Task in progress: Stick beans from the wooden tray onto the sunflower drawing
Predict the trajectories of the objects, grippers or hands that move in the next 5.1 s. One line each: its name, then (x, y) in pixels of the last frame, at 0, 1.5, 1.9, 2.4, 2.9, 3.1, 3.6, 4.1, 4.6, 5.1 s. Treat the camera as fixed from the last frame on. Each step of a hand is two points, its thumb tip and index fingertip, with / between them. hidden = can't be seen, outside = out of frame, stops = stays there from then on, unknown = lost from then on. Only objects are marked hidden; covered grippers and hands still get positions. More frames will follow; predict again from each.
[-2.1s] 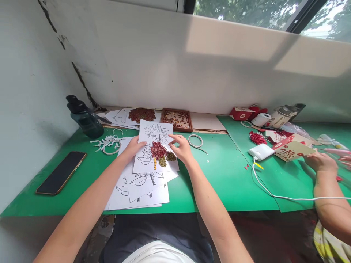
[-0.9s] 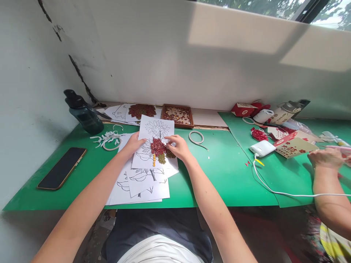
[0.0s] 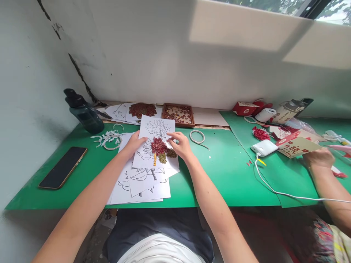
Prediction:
left hand: (150, 138)/(148, 133) (160, 150)/(165, 147) (160, 150)/(165, 147) (162, 155)/(164, 146) (160, 152)/(164, 146) (159, 149)/(163, 145) (144, 139)/(153, 134) (143, 138)/(150, 135) (155, 151)/(158, 138) (154, 158)/(158, 139)
right hand: (170, 141)/(165, 136) (170, 141)/(167, 143) (170, 142)/(168, 144) (170, 142)/(168, 144) (167, 143)/(165, 145) (167, 143)/(164, 145) (173, 138)/(169, 138) (167, 144)/(164, 146) stops

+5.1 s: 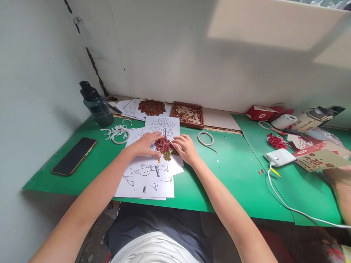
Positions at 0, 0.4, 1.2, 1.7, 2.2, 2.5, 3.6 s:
left hand: (160, 156)/(165, 137) (160, 155)/(166, 136) (164, 152)/(170, 154) (163, 176)/(173, 160) (167, 174)/(172, 165) (170, 164)/(174, 158) (157, 144)/(162, 146)
right hand: (173, 144)/(170, 145) (173, 144)/(170, 144) (179, 142)/(175, 135) (179, 144)/(174, 137) (181, 143)/(176, 137) (197, 121)/(194, 120) (167, 151)/(162, 152)

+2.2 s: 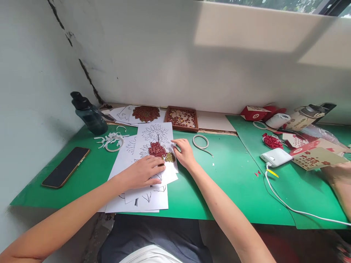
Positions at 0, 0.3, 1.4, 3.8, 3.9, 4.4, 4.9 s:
left hand: (161, 181)/(166, 171) (163, 170)/(167, 164) (150, 150)/(155, 152) (152, 152)/(156, 153) (152, 152)/(156, 154) (156, 156)/(156, 155) (156, 155)/(156, 154)
right hand: (175, 147)/(170, 142) (191, 124)/(188, 123) (161, 157)/(156, 158) (191, 119)/(190, 120) (192, 120)/(190, 120) (189, 122)/(188, 123) (181, 119)/(178, 120)

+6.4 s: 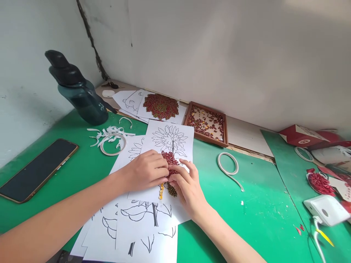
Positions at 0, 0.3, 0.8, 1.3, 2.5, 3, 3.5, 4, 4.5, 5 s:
left hand: (168, 174)/(165, 177) (173, 177)/(172, 180) (171, 180)/(171, 183) (172, 181)/(171, 185) (168, 179)/(165, 184) (164, 178)/(166, 185) (165, 180)/(165, 187) (164, 181)/(163, 189) (164, 182)/(166, 190) (164, 181)/(167, 186)
right hand: (175, 178)/(169, 179) (176, 179)/(169, 180) (174, 182)/(171, 185) (173, 183)/(170, 186) (182, 178)/(179, 181) (183, 178)/(180, 180) (182, 177)/(179, 180) (183, 177)/(180, 179) stops

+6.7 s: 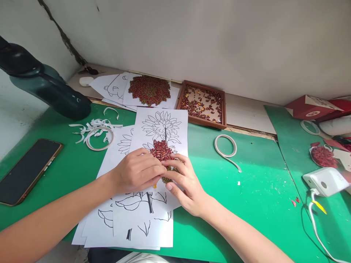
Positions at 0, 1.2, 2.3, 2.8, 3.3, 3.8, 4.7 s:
left hand: (160, 170)/(165, 172) (160, 169)/(165, 166) (156, 161)/(161, 162) (162, 187)/(159, 176) (162, 179)/(157, 173) (162, 174)/(159, 174) (162, 173)/(159, 174)
right hand: (168, 184)/(159, 175) (165, 179)/(159, 172) (166, 179)/(158, 174) (217, 118)/(237, 94) (196, 106)/(203, 82) (196, 107)/(204, 83) (216, 95)/(221, 87)

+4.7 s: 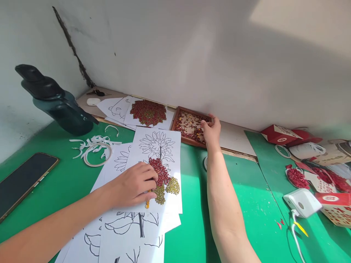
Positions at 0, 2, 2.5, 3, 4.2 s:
right hand: (204, 121)/(208, 115) (186, 127)/(188, 124) (194, 120)/(200, 115) (199, 121)/(203, 115) (193, 122)/(186, 106)

